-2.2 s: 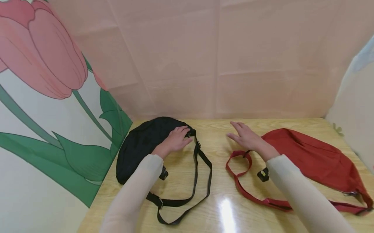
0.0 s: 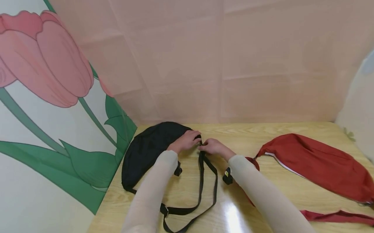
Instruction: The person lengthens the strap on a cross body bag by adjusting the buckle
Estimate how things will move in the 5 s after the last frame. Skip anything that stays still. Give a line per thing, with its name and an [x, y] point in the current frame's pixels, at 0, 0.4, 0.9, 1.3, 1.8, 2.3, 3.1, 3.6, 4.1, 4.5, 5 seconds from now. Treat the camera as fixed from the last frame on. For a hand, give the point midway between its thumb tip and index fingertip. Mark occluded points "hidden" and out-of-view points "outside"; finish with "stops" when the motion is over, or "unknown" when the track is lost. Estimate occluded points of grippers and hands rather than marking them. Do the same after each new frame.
black cross body bag: [153, 146] [152, 146] [151, 147] [150, 149] [149, 150] [151, 148] [151, 147] [150, 150] [147, 152] [157, 150] [158, 150]
left hand: [207, 137] [206, 136] [205, 135] [208, 137] [212, 141] [210, 134] [215, 145] [209, 149] [202, 151] [203, 149] [206, 147]
right hand: [208, 150] [209, 151] [214, 140] [213, 139] [214, 138] [216, 137] [215, 141] [210, 144] [206, 151] [210, 148] [208, 149]

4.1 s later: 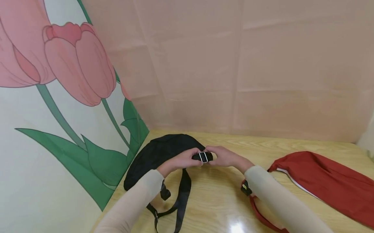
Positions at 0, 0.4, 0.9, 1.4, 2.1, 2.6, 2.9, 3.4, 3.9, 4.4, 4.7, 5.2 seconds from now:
black cross body bag: [157, 155] [166, 154] stops

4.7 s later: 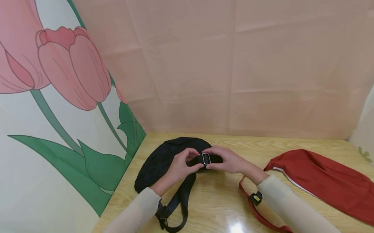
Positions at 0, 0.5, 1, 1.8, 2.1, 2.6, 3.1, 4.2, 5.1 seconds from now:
left hand: [208, 160] [208, 166] [210, 167] [211, 162] [212, 161] [215, 160] [213, 162] [212, 160] [216, 159]
right hand: [212, 160] [216, 157] [217, 158] stops

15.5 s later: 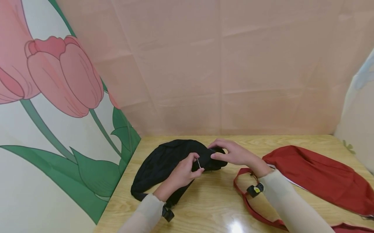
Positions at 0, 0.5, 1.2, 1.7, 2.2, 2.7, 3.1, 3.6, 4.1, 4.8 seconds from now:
left hand: [208, 164] [207, 164] [207, 164] [205, 162] [202, 158] [199, 155] [196, 153] stops
right hand: [216, 153] [218, 150] [215, 154] [218, 144] [224, 146] [214, 159] [211, 159] stops

